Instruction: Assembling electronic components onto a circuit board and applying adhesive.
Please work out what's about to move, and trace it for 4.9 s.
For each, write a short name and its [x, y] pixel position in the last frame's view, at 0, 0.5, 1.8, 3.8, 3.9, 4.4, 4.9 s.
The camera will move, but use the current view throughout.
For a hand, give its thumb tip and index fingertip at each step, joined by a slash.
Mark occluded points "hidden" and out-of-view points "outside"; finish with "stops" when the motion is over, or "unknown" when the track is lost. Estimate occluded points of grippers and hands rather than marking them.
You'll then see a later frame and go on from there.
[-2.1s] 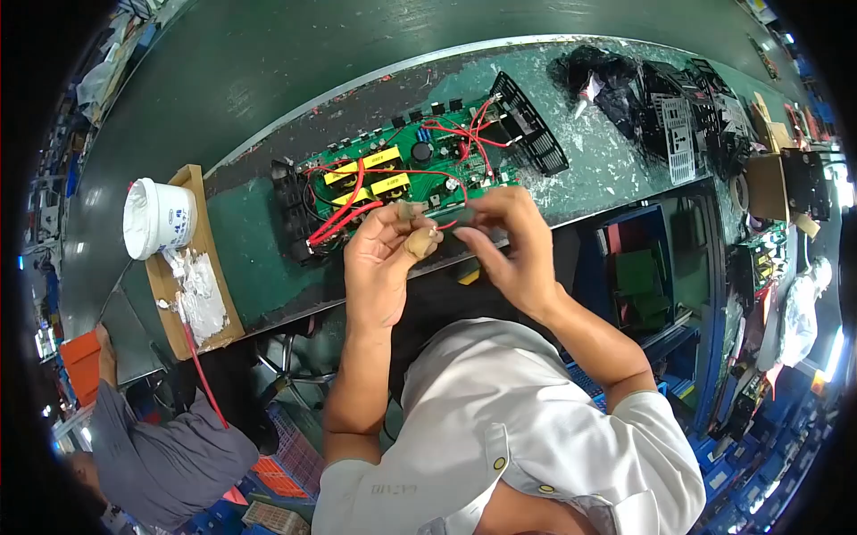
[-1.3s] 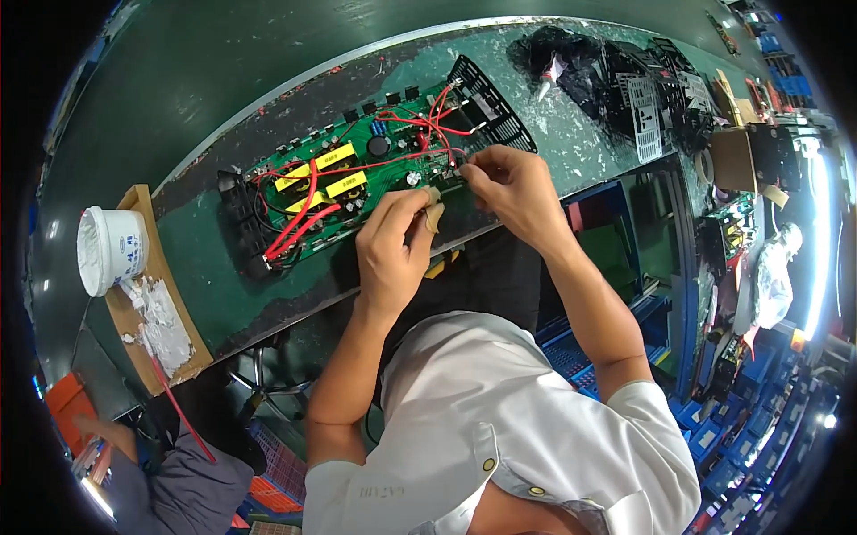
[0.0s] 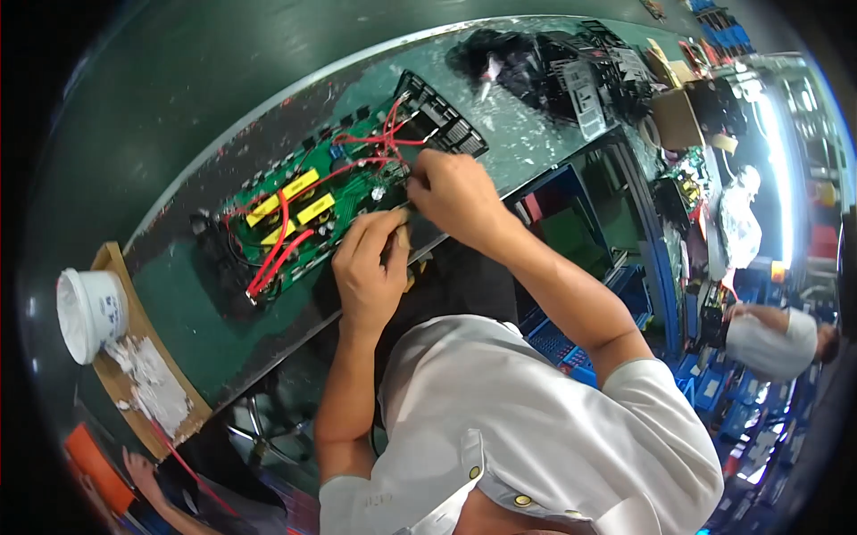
white and pink adhesive tube: [486, 78] [486, 78] [486, 78] [486, 78] [486, 78] [465, 81] [455, 59]
dark glue-stained cloth: [502, 62] [491, 55] [495, 73] [525, 65] [503, 54] [485, 51] [508, 42]
left hand: [401, 231]/[400, 214] [405, 240]/[404, 227] [453, 64]/[455, 39] [450, 79]/[459, 54] [468, 71]/[491, 43] [466, 57]/[442, 21] [475, 39]/[475, 23]
right hand: [416, 182]/[425, 180] [481, 77]/[505, 71] [509, 257]/[505, 267] [614, 59]/[614, 54] [502, 73]/[525, 78] [466, 82]/[485, 69] [479, 66]/[481, 52]

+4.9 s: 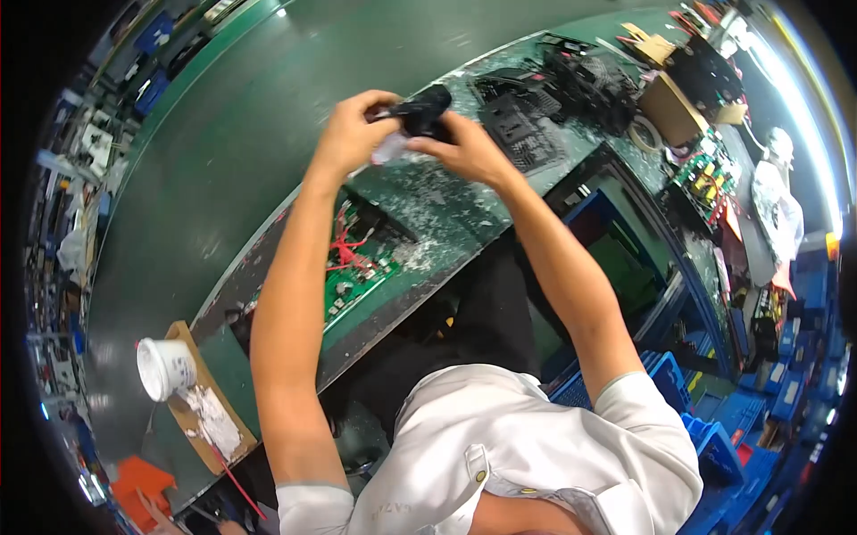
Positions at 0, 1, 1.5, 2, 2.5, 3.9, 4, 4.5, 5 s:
white and pink adhesive tube: [390, 147] [444, 172] [459, 193] [442, 217] [419, 211] [369, 209] [376, 218] [380, 224] [336, 201]
dark glue-stained cloth: [423, 115] [484, 152] [481, 171] [463, 186] [465, 190] [417, 192] [428, 181] [424, 185] [383, 182]
left hand: [397, 123]/[397, 104] [421, 155]/[423, 120] [430, 298]/[425, 281] [463, 287]/[460, 263] [426, 227]/[416, 219] [385, 208]/[371, 187] [399, 210]/[385, 190] [405, 209]/[388, 190] [350, 180]/[335, 166]
right hand: [408, 148]/[419, 126] [466, 151]/[456, 150] [495, 173]/[480, 176] [473, 190]/[463, 191] [460, 212]/[450, 213] [411, 193]/[424, 168] [420, 190]/[433, 171] [422, 148]/[422, 149] [389, 213]/[404, 182]

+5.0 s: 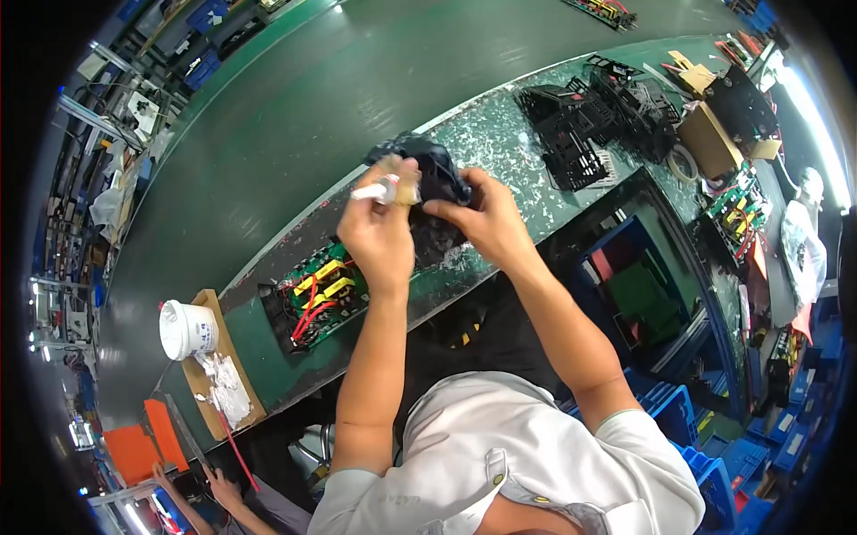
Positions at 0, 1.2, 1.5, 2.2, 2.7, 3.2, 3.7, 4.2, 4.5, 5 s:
white and pink adhesive tube: [386, 191] [373, 147] [374, 148] [435, 217] [390, 167] [425, 184] [407, 201] [425, 184] [450, 186] [477, 189]
dark glue-stained cloth: [431, 181] [418, 186] [423, 183] [436, 139] [439, 150] [493, 165] [474, 180] [478, 164] [497, 159] [525, 168]
left hand: [401, 174]/[387, 159] [366, 115]/[377, 126] [376, 122]/[376, 118] [439, 233]/[440, 216] [393, 162]/[384, 147] [451, 176]/[442, 159] [427, 195]/[418, 172] [416, 183]/[410, 174] [443, 185]/[438, 174] [449, 270]/[429, 236]
right hand: [433, 211]/[450, 183] [419, 197]/[445, 210] [435, 204]/[445, 206] [460, 137]/[470, 145] [491, 121]/[465, 117] [488, 170]/[477, 161] [469, 194]/[458, 176] [512, 216]/[516, 170] [470, 206]/[458, 215] [506, 179]/[494, 183]

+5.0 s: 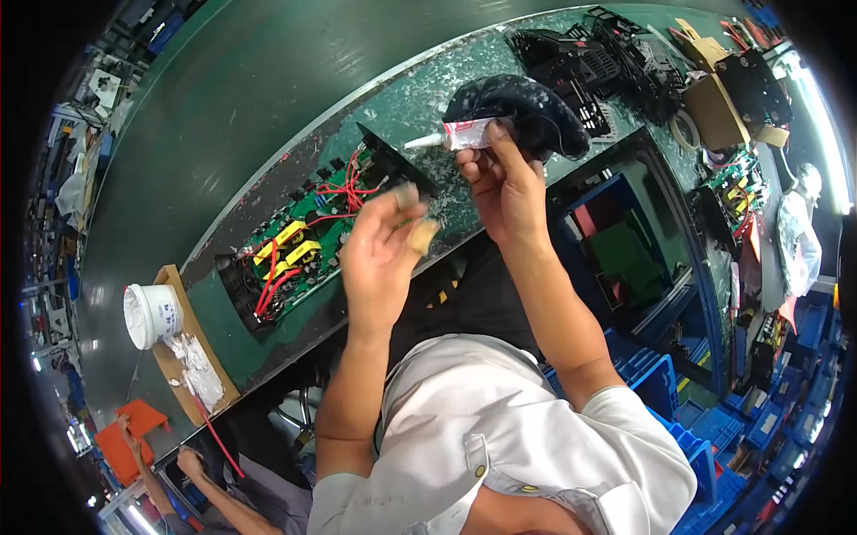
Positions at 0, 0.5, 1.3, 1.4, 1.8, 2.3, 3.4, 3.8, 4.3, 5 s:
green circuit board with yellow transformers and red wires: [311, 235] [311, 235] [311, 235] [311, 235] [311, 235] [311, 235] [311, 235] [311, 235] [305, 241] [82, 362]
white and pink adhesive tube: [463, 135] [484, 186] [419, 224] [418, 224] [424, 221] [422, 222] [413, 226] [506, 127] stops
dark glue-stained cloth: [522, 114] [537, 158] [480, 204] [480, 205] [486, 205] [483, 205] [478, 229] [540, 85] [499, 94] [490, 90]
left hand: [430, 230]/[405, 191] [349, 254]/[344, 232] [371, 246]/[367, 210] stops
right hand: [500, 126]/[484, 129] [494, 178]/[483, 188] [446, 220]/[428, 220] [445, 221]/[427, 221] [445, 225]/[431, 223] [452, 223]/[433, 221] [431, 238]/[422, 222] [527, 115]/[512, 105] [537, 104]/[547, 85] [513, 147]/[513, 129]

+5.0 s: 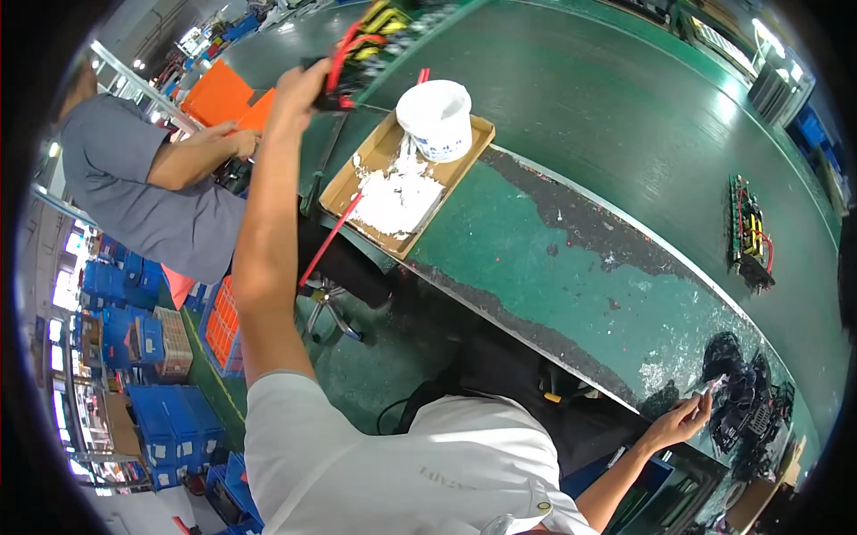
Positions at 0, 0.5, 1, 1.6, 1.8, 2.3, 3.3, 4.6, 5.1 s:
green circuit board with yellow transformers and red wires: [384, 33] [318, 123] [369, 131] stops
green circuit board with yellow transformers and red wires: [750, 233] [750, 233] [750, 233] [727, 201] [730, 207] [594, 299] stops
black slotted plastic end panel: hidden hidden hidden hidden hidden hidden [675, 322] [695, 338] [672, 351]
left hand: [338, 62]/[338, 70] [335, 98]/[341, 107] [576, 111]/[586, 92] [710, 223]/[726, 211] [677, 217]/[697, 214] [513, 252]/[529, 254] [552, 355]/[567, 338] [665, 313]/[685, 281] [682, 328]/[694, 324]
right hand: [698, 399]/[708, 392] [687, 384]/[699, 377] [677, 390]/[692, 385] [680, 390]/[692, 379] [741, 404]/[755, 395] [760, 381]/[771, 376] [679, 341]/[679, 322] [694, 354]/[705, 331] [696, 375]/[683, 332]

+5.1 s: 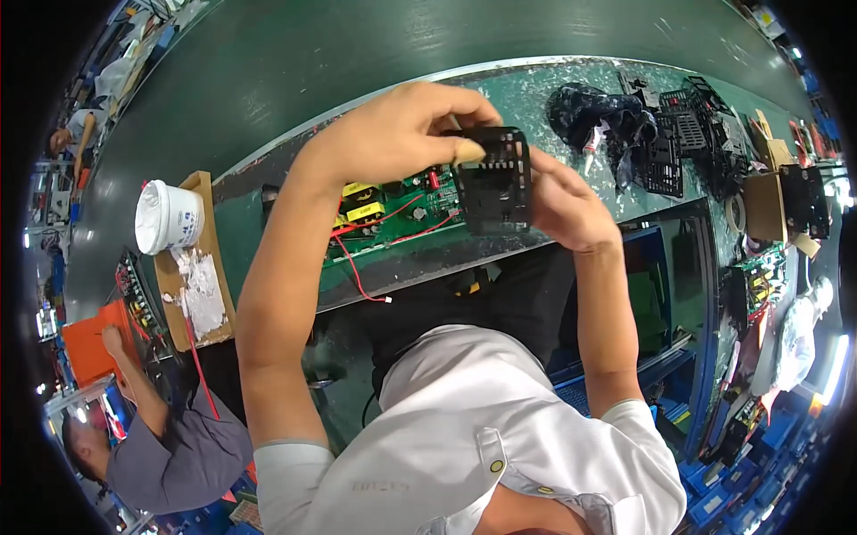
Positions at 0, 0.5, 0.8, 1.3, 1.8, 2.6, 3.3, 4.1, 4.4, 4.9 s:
black slotted plastic end panel: [491, 179] [510, 153] [501, 144] [495, 133] [491, 134] [484, 134] [482, 137] [504, 134] stops
left hand: [468, 152]/[485, 131] [405, 157]/[409, 137] [456, 145]/[462, 131] [460, 143]/[466, 127] [410, 148]/[412, 116] [447, 161]/[454, 147] [456, 165]/[461, 154] [366, 161]/[377, 144] [352, 155]/[363, 123] [247, 133]/[217, 116]
right hand: [542, 176]/[497, 144] [538, 141]/[496, 133] [506, 145]/[494, 124] [486, 144]/[496, 107] [495, 150]/[502, 117] [482, 140]/[477, 117] [478, 145]/[479, 115] [499, 210]/[493, 184] [455, 242]/[445, 231] [407, 220]/[409, 215]

